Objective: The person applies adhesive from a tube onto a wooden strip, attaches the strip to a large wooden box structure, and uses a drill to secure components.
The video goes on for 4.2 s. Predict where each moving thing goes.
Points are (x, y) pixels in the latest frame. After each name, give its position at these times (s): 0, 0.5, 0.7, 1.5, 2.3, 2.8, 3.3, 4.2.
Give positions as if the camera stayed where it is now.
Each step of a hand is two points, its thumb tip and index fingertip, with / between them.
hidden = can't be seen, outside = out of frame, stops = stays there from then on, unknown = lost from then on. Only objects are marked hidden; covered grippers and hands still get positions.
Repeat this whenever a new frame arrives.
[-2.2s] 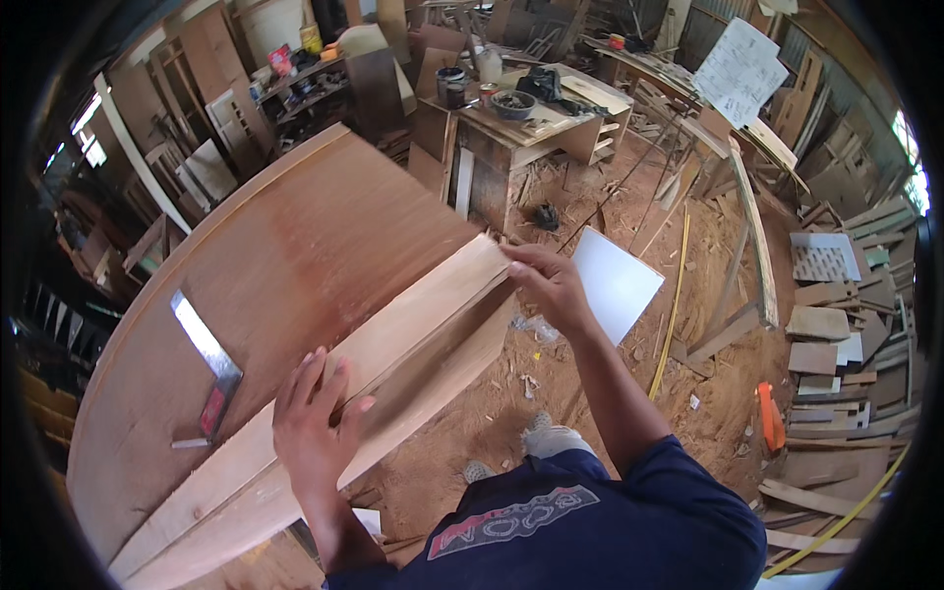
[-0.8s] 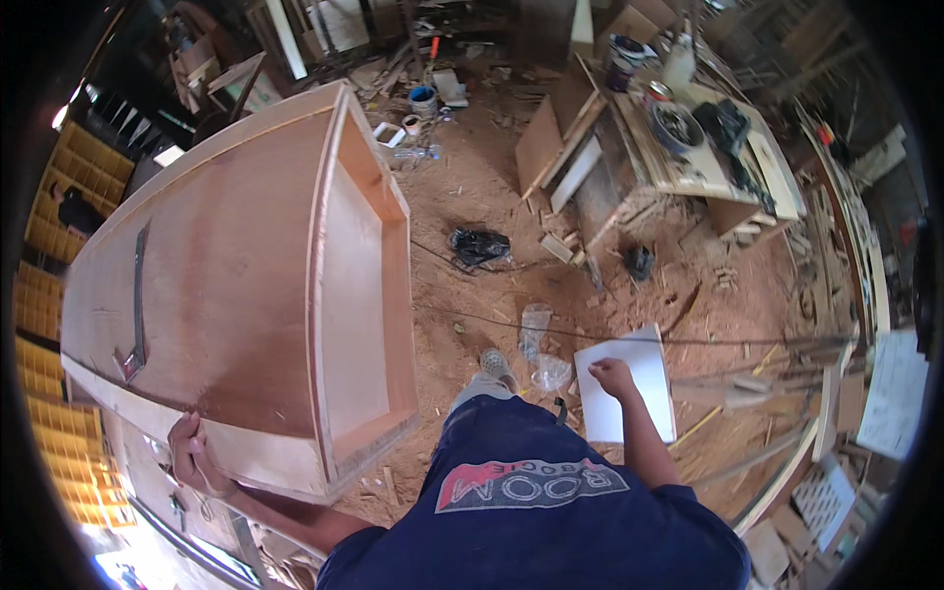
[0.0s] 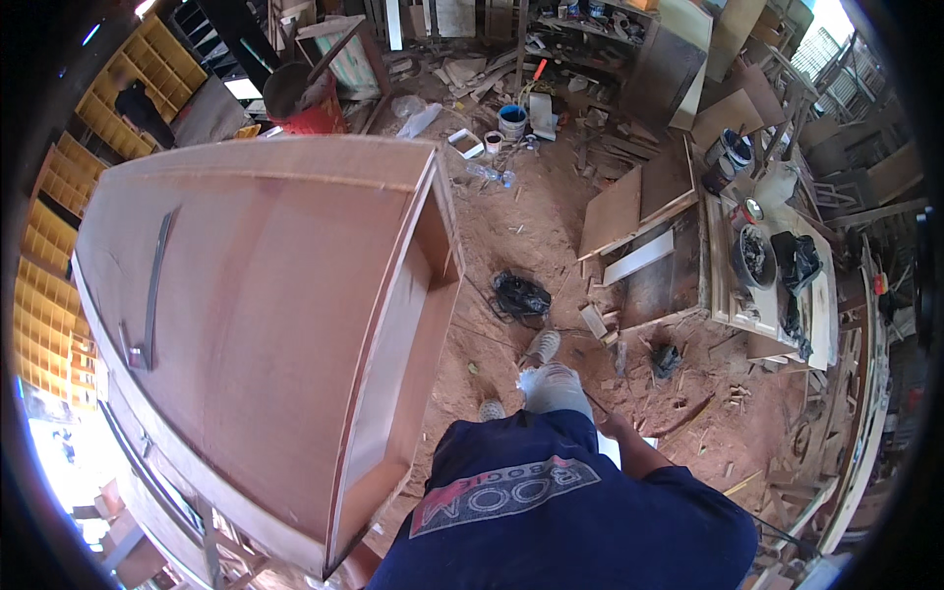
left hand: (289, 460)/(286, 459) (464, 342)/(463, 352) (515, 265)/(502, 262) (505, 203)/(498, 212) (476, 176)/(473, 186) (518, 111)/(515, 117) (538, 106)/(536, 111) (573, 143)/(571, 147)
right hand: (588, 428)/(597, 421) (607, 367)/(607, 373) (619, 349)/(620, 358) (615, 240)/(616, 246) (624, 202)/(624, 209) (591, 166)/(588, 173) (516, 155)/(512, 163) (573, 191)/(575, 197)

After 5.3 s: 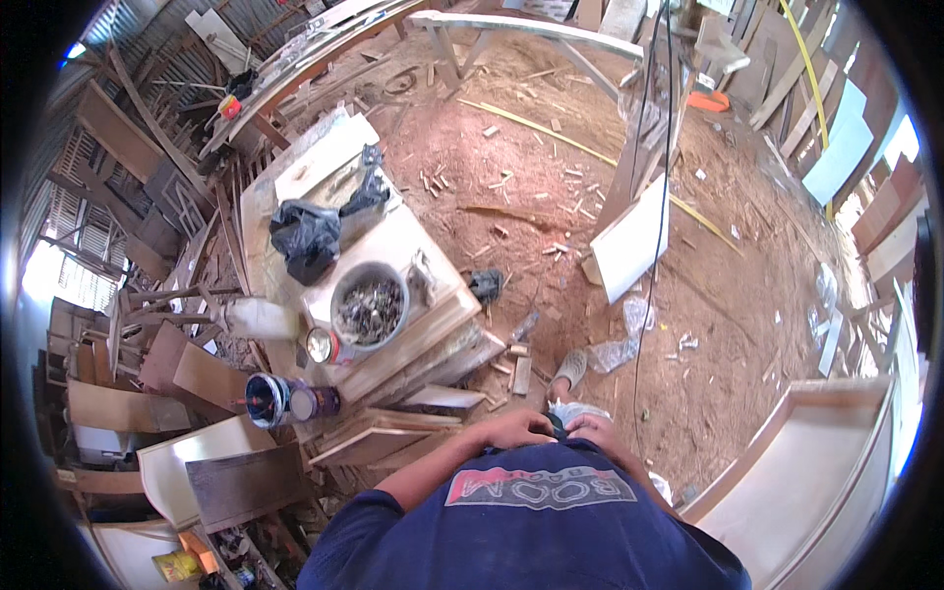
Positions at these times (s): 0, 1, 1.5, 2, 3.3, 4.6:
left hand: (553, 446)/(552, 440) (559, 187)/(558, 199) (501, 107)/(503, 118) (468, 59)/(467, 66) (374, 37)/(377, 40) (362, 50)/(364, 53)
right hand: (568, 429)/(566, 428) (583, 168)/(585, 176) (508, 87)/(512, 92) (459, 44)/(463, 45) (386, 23)/(388, 31) (382, 24)/(383, 23)

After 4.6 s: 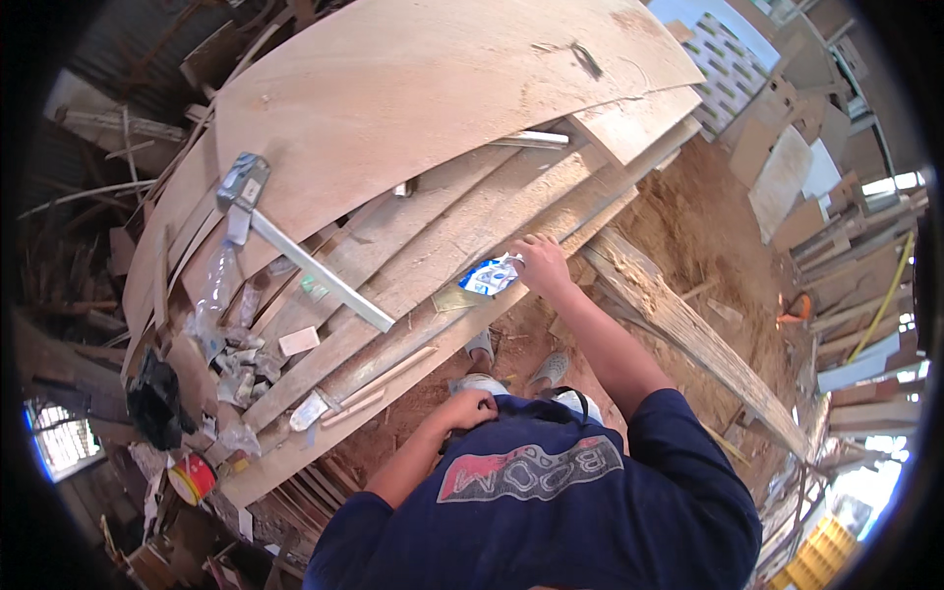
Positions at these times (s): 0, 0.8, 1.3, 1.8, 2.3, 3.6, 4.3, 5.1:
blue and white adhesive tube: (491, 274) (729, 504) (718, 551) (752, 541) (779, 532) (793, 548) outside outside
left hand: (496, 417)/(494, 409) (617, 489)/(614, 481) (692, 544)/(700, 532) (740, 532)/(742, 531) (770, 530)/(769, 528) (788, 544)/(786, 545) (771, 577)/(767, 583) outside
right hand: (513, 262)/(511, 248) (711, 497)/(717, 498) (705, 550)/(710, 549) (744, 534)/(743, 532) (773, 523)/(773, 524) (790, 541)/(787, 546) outside outside

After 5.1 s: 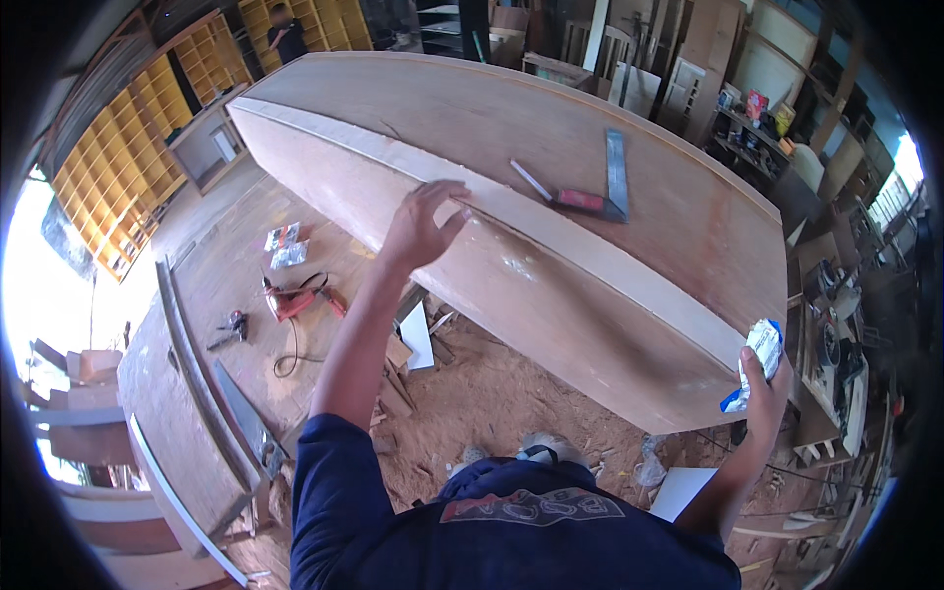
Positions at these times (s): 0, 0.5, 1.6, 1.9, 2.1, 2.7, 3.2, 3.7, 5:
long wooden strip with one white face: (479, 192) (470, 191) (531, 227) (573, 226) (599, 229) (521, 182) (311, 140) stops
blue and white adhesive tube: (757, 361) (737, 339) (681, 311) (698, 313) (692, 296) (687, 266) (439, 125) (328, 117) (335, 136)
left hand: (468, 215)/(466, 190) (460, 193)/(450, 162) (357, 189)/(378, 146) (479, 248)/(500, 198) (589, 283)/(608, 224) (469, 227)/(486, 191) (455, 234)/(458, 198) (348, 303)/(344, 295) (302, 157)/(302, 150)
right hand: (749, 352)/(757, 341) (725, 341)/(749, 324) (662, 305)/(704, 311) (684, 304)/(715, 311) (676, 290)/(707, 294) (670, 260)/(695, 249) (431, 131)/(444, 119) (306, 121)/(317, 109) (309, 125)/(325, 137)

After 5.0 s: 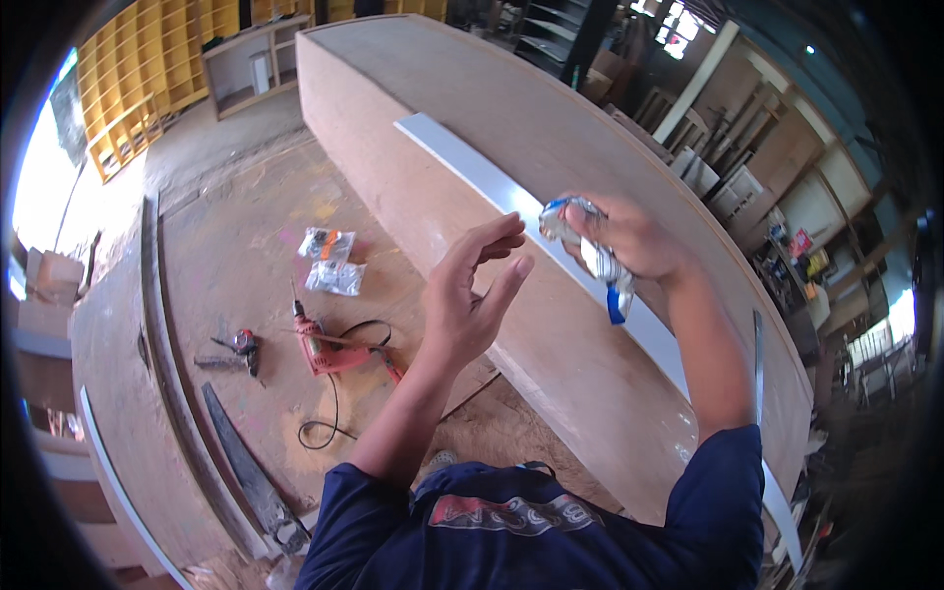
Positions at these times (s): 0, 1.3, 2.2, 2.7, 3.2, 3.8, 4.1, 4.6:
blue and white adhesive tube: (590, 251) (649, 369) (625, 336) (667, 378) (674, 387) (686, 389) stops
left hand: (523, 253)/(515, 231) (554, 252)/(550, 235) (596, 315)/(591, 300) (641, 399)/(645, 376) (649, 405)/(653, 387) (659, 407)/(660, 386) (660, 398)/(675, 380) (659, 373)/(666, 366)
right hand: (563, 210)/(547, 220) (657, 313)/(628, 338) (609, 332)/(617, 311) (652, 376)/(655, 347) (660, 390)/(665, 361) (673, 388)/(683, 361) (667, 388)/(680, 362) (678, 385)/(690, 367)

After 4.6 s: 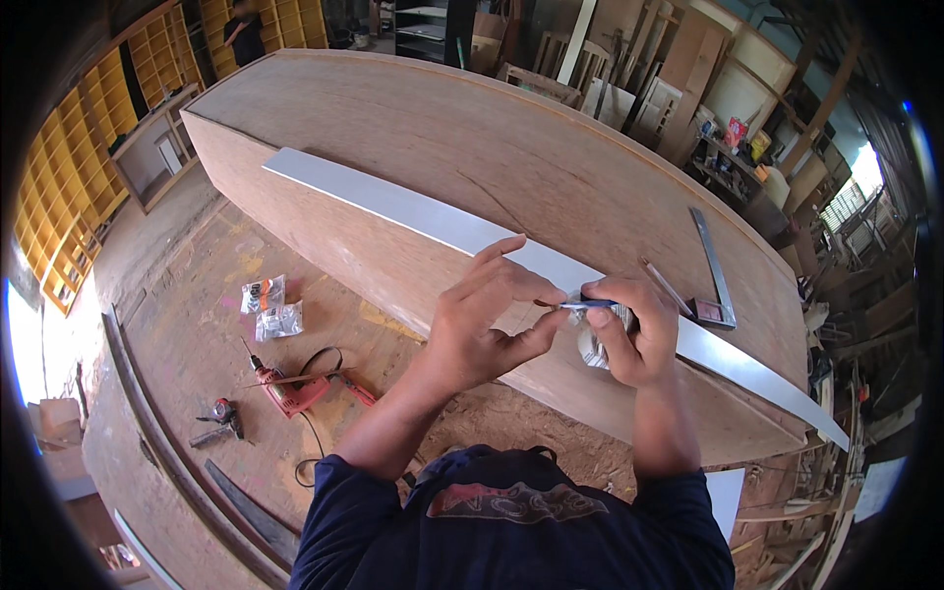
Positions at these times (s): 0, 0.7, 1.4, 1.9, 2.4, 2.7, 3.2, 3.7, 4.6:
blue and white adhesive tube: (597, 326) (608, 334) (599, 345) (603, 336) (596, 333) (569, 342) (638, 351) (583, 295) (307, 161)
left hand: (557, 313)/(555, 303) (568, 324)/(560, 309) (563, 353)/(544, 335) (554, 314)/(536, 302) (553, 302)/(552, 288) (542, 282)/(544, 279) (377, 219)/(385, 218) (389, 304)/(383, 298) (377, 345)/(373, 345)
right hand: (585, 318)/(590, 295) (595, 314)/(603, 298) (595, 317)/(589, 315) (604, 312)/(601, 307) (604, 312)/(601, 307) (583, 322)/(585, 322) (661, 325)/(654, 328) (577, 281)/(568, 251) (297, 160)/(311, 150)

